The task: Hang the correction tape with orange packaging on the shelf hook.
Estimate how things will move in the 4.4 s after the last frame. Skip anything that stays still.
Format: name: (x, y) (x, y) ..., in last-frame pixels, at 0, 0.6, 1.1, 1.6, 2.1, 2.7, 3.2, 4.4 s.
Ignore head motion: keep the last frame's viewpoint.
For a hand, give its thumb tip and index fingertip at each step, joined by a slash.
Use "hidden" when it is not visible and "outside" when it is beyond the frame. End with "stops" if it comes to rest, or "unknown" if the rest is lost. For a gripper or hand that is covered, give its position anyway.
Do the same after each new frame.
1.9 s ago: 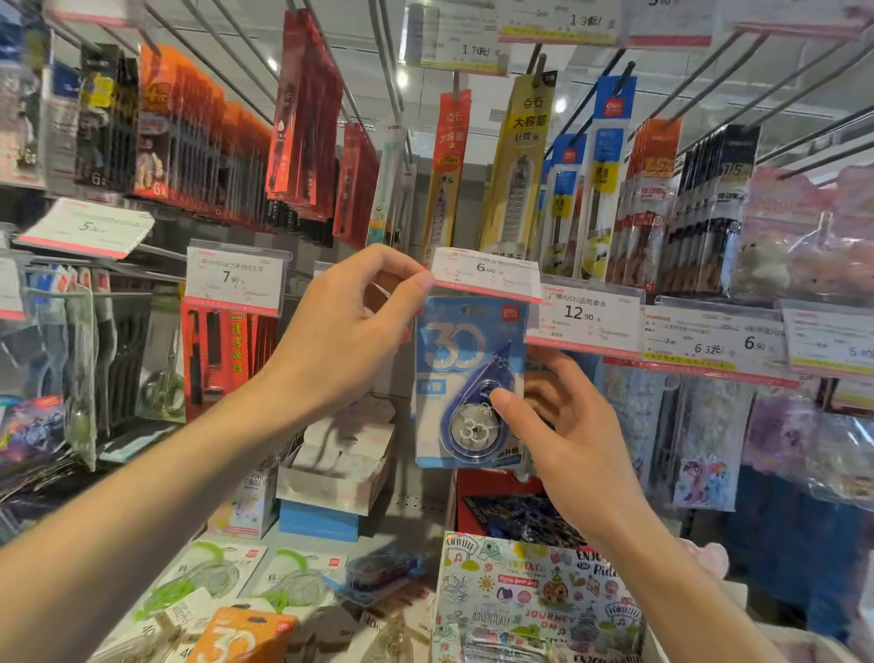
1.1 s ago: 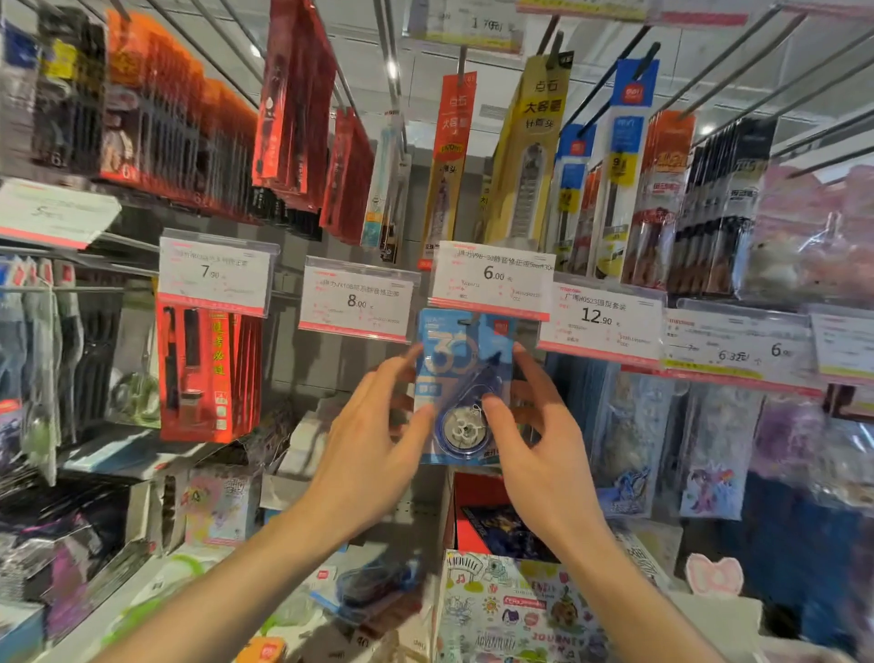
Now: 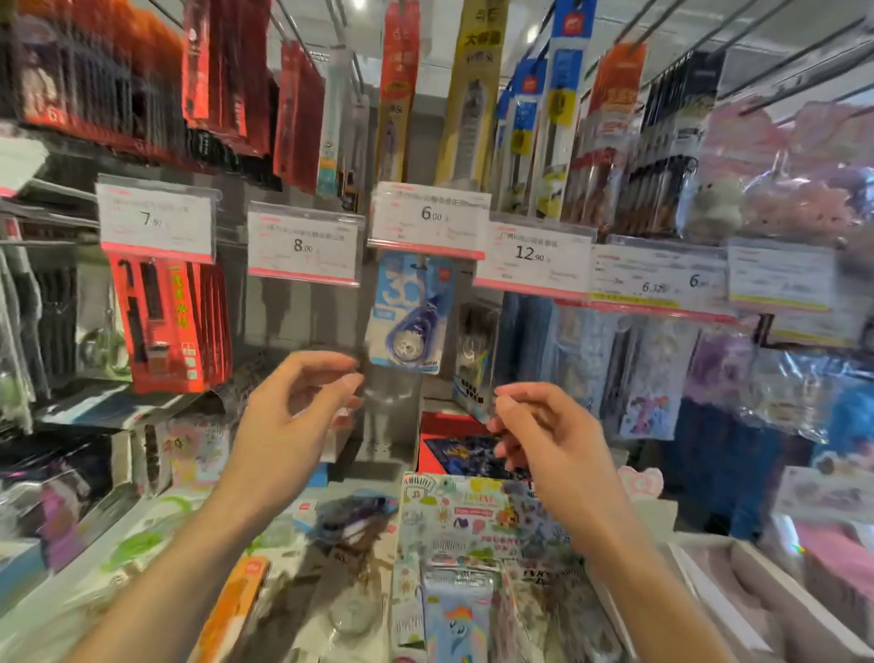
blue correction tape pack: (350, 518) (350, 518) (350, 518) (350, 518) (350, 518) (331, 514) (324, 500) (228, 498)
orange correction tape pack: (235, 606) (235, 606) (235, 606) (93, 614) (110, 538) (73, 492) (66, 487) (29, 447)
left hand: (350, 379)/(354, 368) (182, 527)/(202, 511) (135, 541)/(133, 531) (175, 584)/(191, 539) (182, 534)/(193, 506) (177, 535)/(182, 505) (177, 522)/(179, 501) (155, 499)/(174, 472)
right hand: (505, 401)/(494, 400) (425, 533)/(417, 533) (277, 543)/(259, 546) (215, 604)/(233, 583) (230, 541)/(259, 507) (313, 502)/(341, 482) (306, 503)/(315, 488) (211, 517)/(255, 479)

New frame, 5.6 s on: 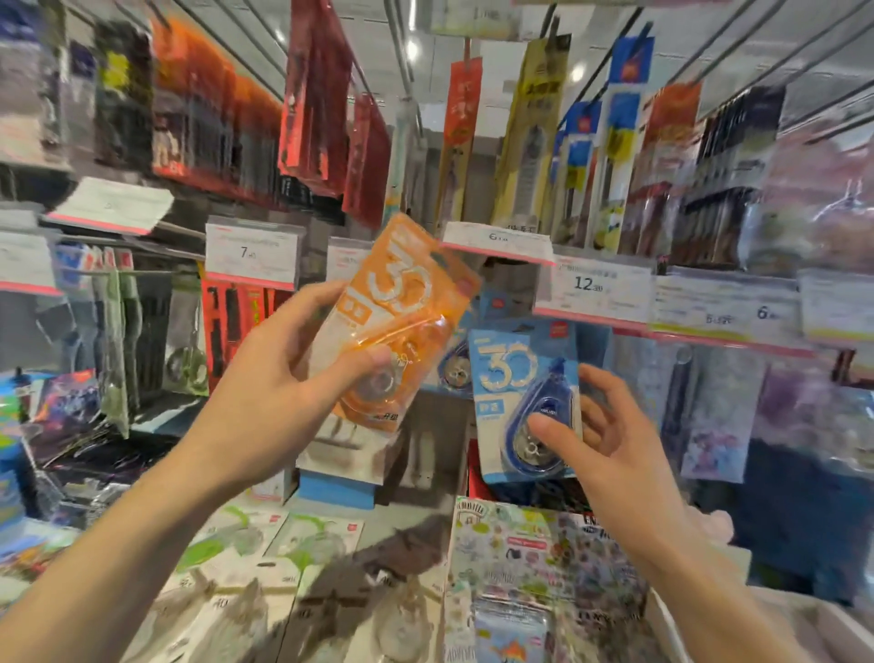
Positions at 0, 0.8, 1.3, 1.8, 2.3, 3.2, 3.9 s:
blue correction tape pack: (526, 403) (486, 363) (475, 356) (458, 324) stops
orange correction tape pack: (392, 324) (378, 302) (364, 308) (382, 337) (457, 385) (483, 352) (477, 364)
left hand: (397, 354)/(382, 295) (372, 332)/(369, 272) (362, 333)/(349, 289) (377, 350)/(363, 324) (434, 384)/(448, 365) (440, 231)/(434, 259) (420, 334)/(417, 341)
right hand: (536, 422)/(563, 362) (487, 365)/(527, 313) (478, 360)/(514, 307) (486, 369)/(490, 359) (463, 412)/(484, 369) (508, 377)/(555, 313) (503, 376)/(517, 325)

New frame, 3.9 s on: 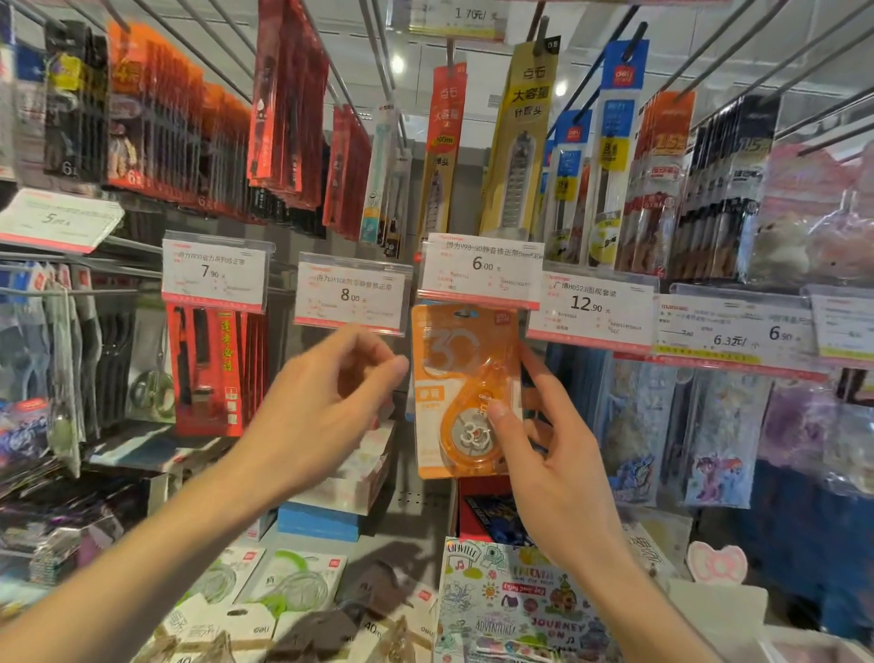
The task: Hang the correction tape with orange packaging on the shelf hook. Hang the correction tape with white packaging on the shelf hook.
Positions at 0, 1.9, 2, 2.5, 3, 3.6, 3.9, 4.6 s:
orange correction tape pack: (466, 391) (457, 372) (457, 370) (462, 364) stops
white 40m correction tape pack: outside outside outside outside outside outside outside (77, 584)
left hand: (402, 361)/(400, 368) (432, 338)/(430, 338) (421, 347)/(420, 341) (334, 440)/(339, 435) (161, 525)/(160, 522) outside/(132, 629) outside/(148, 615) (144, 586)/(152, 532)
right hand: (495, 404)/(510, 349) (467, 346)/(485, 333) (467, 359)/(483, 345) (522, 454)/(514, 453) (384, 544)/(374, 542) (194, 653)/(219, 639) (196, 651)/(226, 632) (223, 557)/(225, 552)

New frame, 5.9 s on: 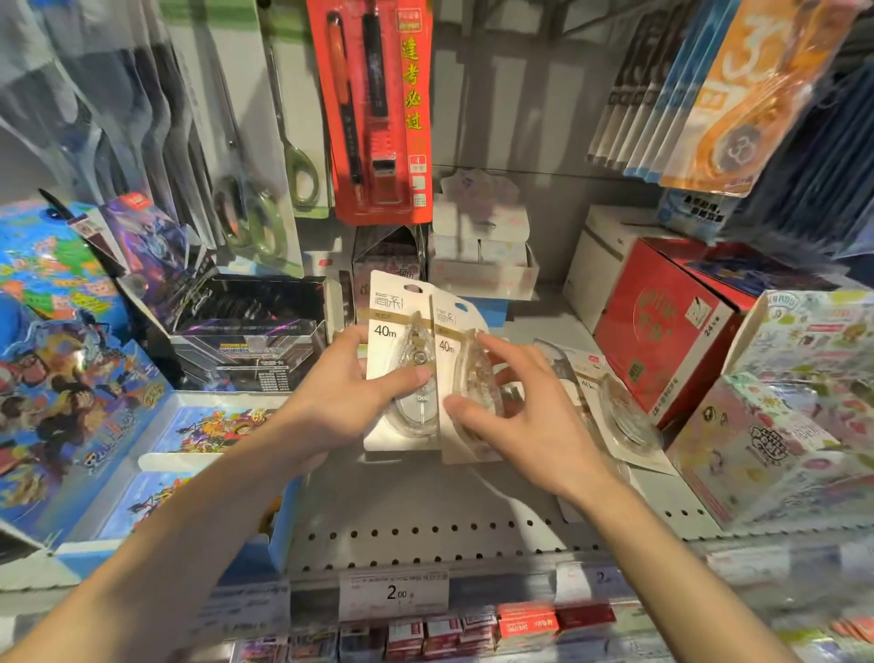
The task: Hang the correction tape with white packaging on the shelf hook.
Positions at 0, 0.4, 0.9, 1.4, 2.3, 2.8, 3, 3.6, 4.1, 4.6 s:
white 40m correction tape pack: (403, 362) (391, 364) (411, 297) (519, 229) (597, 67) (590, 62) (570, 93) (563, 153) (622, 201) (712, 173)
white 40m correction tape pack: (468, 380) (453, 373) (536, 302) outside outside (845, 81) (791, 95) (729, 97) stops
left hand: (423, 375)/(397, 339) (412, 380)/(395, 336) (463, 318)/(440, 259) (686, 226)/(670, 134) outside outside (824, 73)/outside (727, 141)/(680, 17) (710, 177)/(740, 86) outside/(763, 7)
right hand: (450, 402)/(477, 328) (462, 386)/(468, 327) (532, 333)/(547, 300) (828, 241)/(830, 198) (837, 126)/(785, 89) (770, 101)/(784, 81) (739, 113)/(757, 48) (708, 132)/(695, 116) (744, 195)/(738, 150) (838, 163)/(835, 116)

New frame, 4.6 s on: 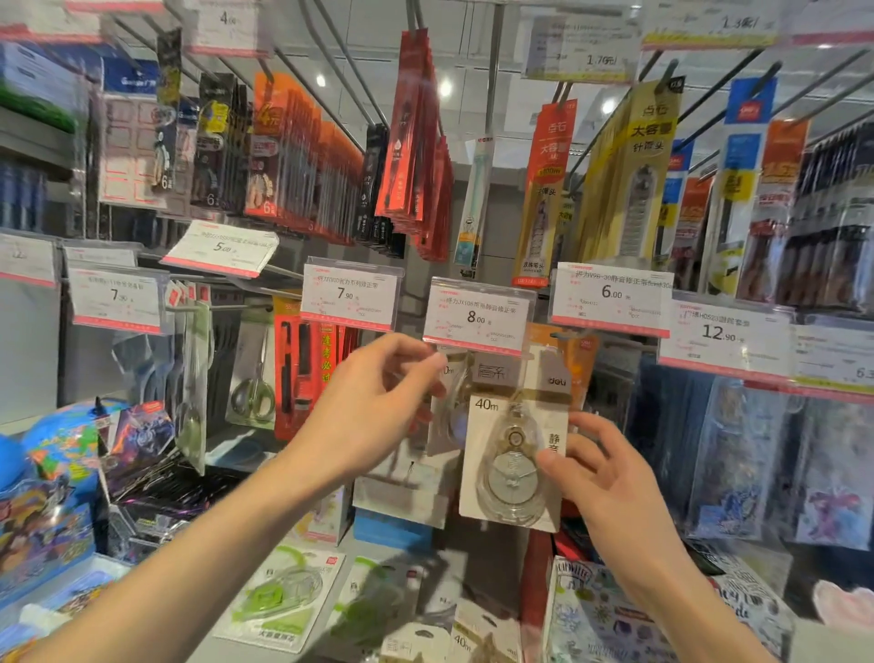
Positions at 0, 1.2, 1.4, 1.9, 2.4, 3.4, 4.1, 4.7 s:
white 40m correction tape pack: (515, 440) (467, 412) (461, 404) (457, 384) (460, 390) (460, 377) stops
white 40m correction tape pack: outside outside outside outside outside outside outside (372, 654)
white 40m correction tape pack: outside outside outside outside outside outside (383, 645) (390, 643)
left hand: (441, 355)/(442, 357) (428, 368)/(424, 349) (441, 397)/(414, 348) (451, 376)/(426, 335) (454, 371)/(438, 340) (260, 602)/(271, 585) (378, 654)/(383, 628) (354, 615)/(360, 561)
right hand: (544, 451)/(551, 416) (487, 403)/(508, 355) (478, 407)/(504, 352) (467, 410)/(494, 354) (470, 423)/(487, 382) (436, 610)/(432, 591) outside/(462, 651) outside/(449, 656)

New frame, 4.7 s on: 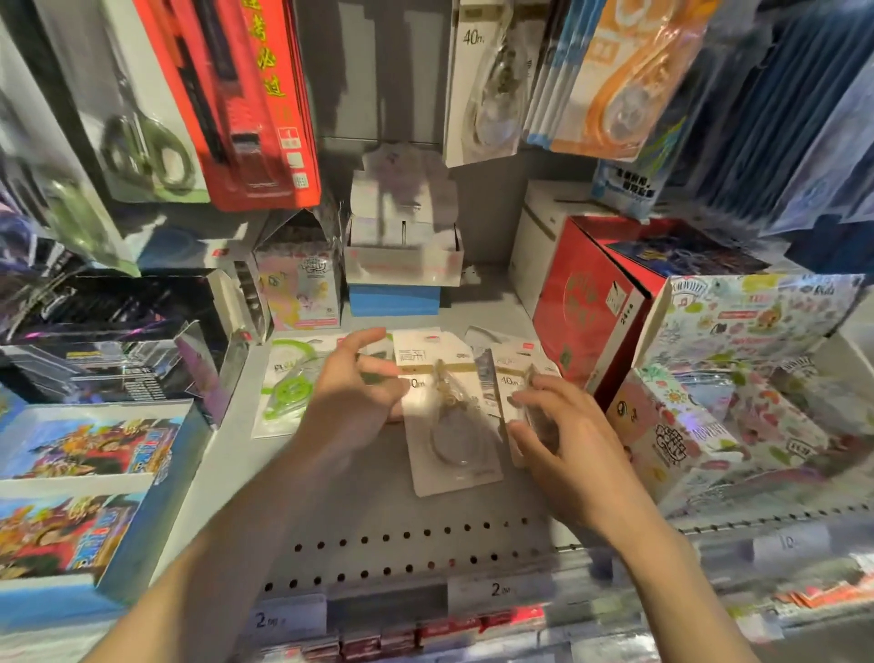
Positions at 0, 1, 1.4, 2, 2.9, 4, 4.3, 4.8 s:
white 40m correction tape pack: (448, 410) (417, 348) (409, 362) (346, 347) (351, 253) outside hidden hidden
white 40m correction tape pack: (527, 403) (526, 404) (524, 401) (406, 358) (457, 278) outside (852, 102) (751, 41)
left hand: (404, 383)/(389, 335) (416, 364)/(403, 347) (408, 369)/(403, 359) (386, 360)/(371, 340) (399, 303)/(384, 257) (615, 126)/outside (671, 41)/outside outside
right hand: (512, 418)/(510, 391) (520, 390)/(522, 353) (511, 410)/(518, 367) (398, 373)/(412, 334) (446, 331)/(487, 273) outside/(840, 90) (793, 166)/(835, 80) (704, 109)/(696, 41)

